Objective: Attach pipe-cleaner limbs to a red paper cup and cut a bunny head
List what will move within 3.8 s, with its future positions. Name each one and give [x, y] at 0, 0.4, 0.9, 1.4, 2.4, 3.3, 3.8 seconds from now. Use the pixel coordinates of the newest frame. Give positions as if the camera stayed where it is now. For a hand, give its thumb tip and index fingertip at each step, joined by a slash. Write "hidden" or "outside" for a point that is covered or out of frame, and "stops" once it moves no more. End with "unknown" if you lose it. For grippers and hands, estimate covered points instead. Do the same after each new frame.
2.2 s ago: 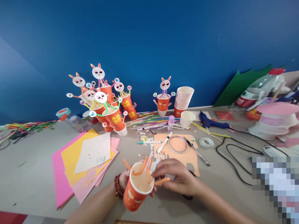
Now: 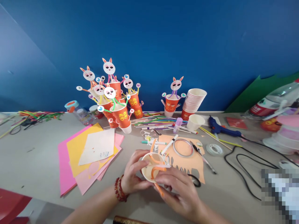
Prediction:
red paper cup with orange straw limbs: [153, 169] [153, 171] [153, 169] [148, 177] [146, 180] [139, 164] [140, 158]
left hand: [155, 187]/[149, 163] [155, 190]/[149, 165] [155, 186]/[149, 163] [136, 171]/[144, 156] [134, 168]/[149, 157] [129, 149]/[146, 149] [130, 145]/[145, 145]
right hand: [160, 185]/[156, 183] [160, 187]/[157, 186] [162, 189]/[156, 183] [166, 166]/[162, 157] [166, 172]/[161, 165] [166, 158]/[164, 158] [159, 168]/[157, 168]

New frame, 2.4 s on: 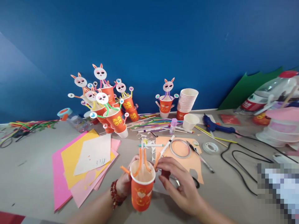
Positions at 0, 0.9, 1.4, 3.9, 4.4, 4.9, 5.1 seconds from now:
red paper cup with orange straw limbs: [142, 186] [135, 169] [136, 164] hidden [136, 179] [135, 180] [137, 183]
left hand: [129, 174]/[146, 162] [124, 154]/[142, 153] [125, 150]/[140, 149] unknown
right hand: [162, 176]/[156, 169] [161, 161]/[160, 161] [156, 172]/[154, 172] unknown

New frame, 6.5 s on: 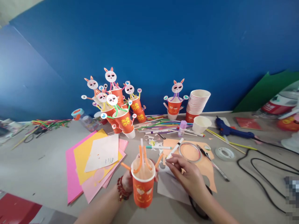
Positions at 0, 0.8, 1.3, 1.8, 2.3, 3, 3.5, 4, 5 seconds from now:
red paper cup with orange straw limbs: [143, 184] [149, 189] [148, 189] [149, 188] [148, 185] [149, 189] [149, 189] [151, 190] [161, 197]
left hand: [130, 168]/[146, 162] [136, 184]/[150, 167] [134, 182]/[153, 167] [136, 180]/[154, 172] [137, 175]/[154, 170] [140, 178]/[152, 168] [140, 175]/[155, 172] [141, 178]/[154, 169] [153, 186]/[162, 175]
right hand: [168, 163]/[168, 165] [168, 169]/[164, 170] [168, 170]/[164, 174] [169, 173]/[166, 174] [168, 170]/[164, 171] [166, 175]/[164, 176] [167, 175]/[164, 177] [170, 174]/[165, 170] [171, 168]/[173, 172]

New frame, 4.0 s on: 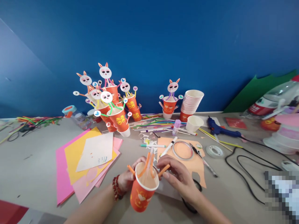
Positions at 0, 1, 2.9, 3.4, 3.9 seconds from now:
red paper cup with orange straw limbs: [144, 188] [153, 195] [146, 195] [142, 194] [144, 191]
left hand: [134, 177]/[148, 168] [146, 184]/[155, 173] [139, 175]/[154, 170] unknown
right hand: [163, 172]/[158, 168] [164, 166]/[166, 170] [164, 161]/[153, 157] [158, 165]/[149, 161] [164, 161]/[150, 162]

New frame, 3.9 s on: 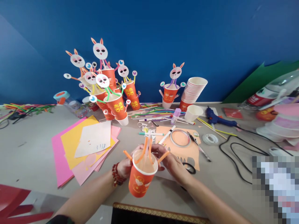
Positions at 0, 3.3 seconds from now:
right hand: [164, 147]/[149, 149] [169, 135]/[156, 140]

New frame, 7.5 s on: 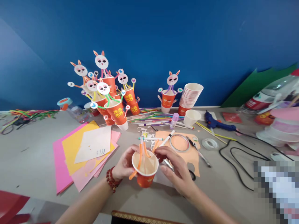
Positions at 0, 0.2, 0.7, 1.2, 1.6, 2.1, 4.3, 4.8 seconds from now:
red paper cup with orange straw limbs: [145, 169] [146, 165] [150, 164] [151, 166] [152, 167] [152, 167] [139, 190] [142, 189]
left hand: [136, 176]/[141, 154] [141, 175]/[142, 154] [148, 177]/[146, 157] [150, 182]/[147, 158] stops
right hand: [160, 166]/[154, 154] [153, 180]/[153, 149] [149, 182]/[153, 147] [149, 184]/[152, 150] [149, 186]/[151, 151] [149, 187]/[152, 151] [160, 183]/[155, 178] [165, 174]/[156, 170]

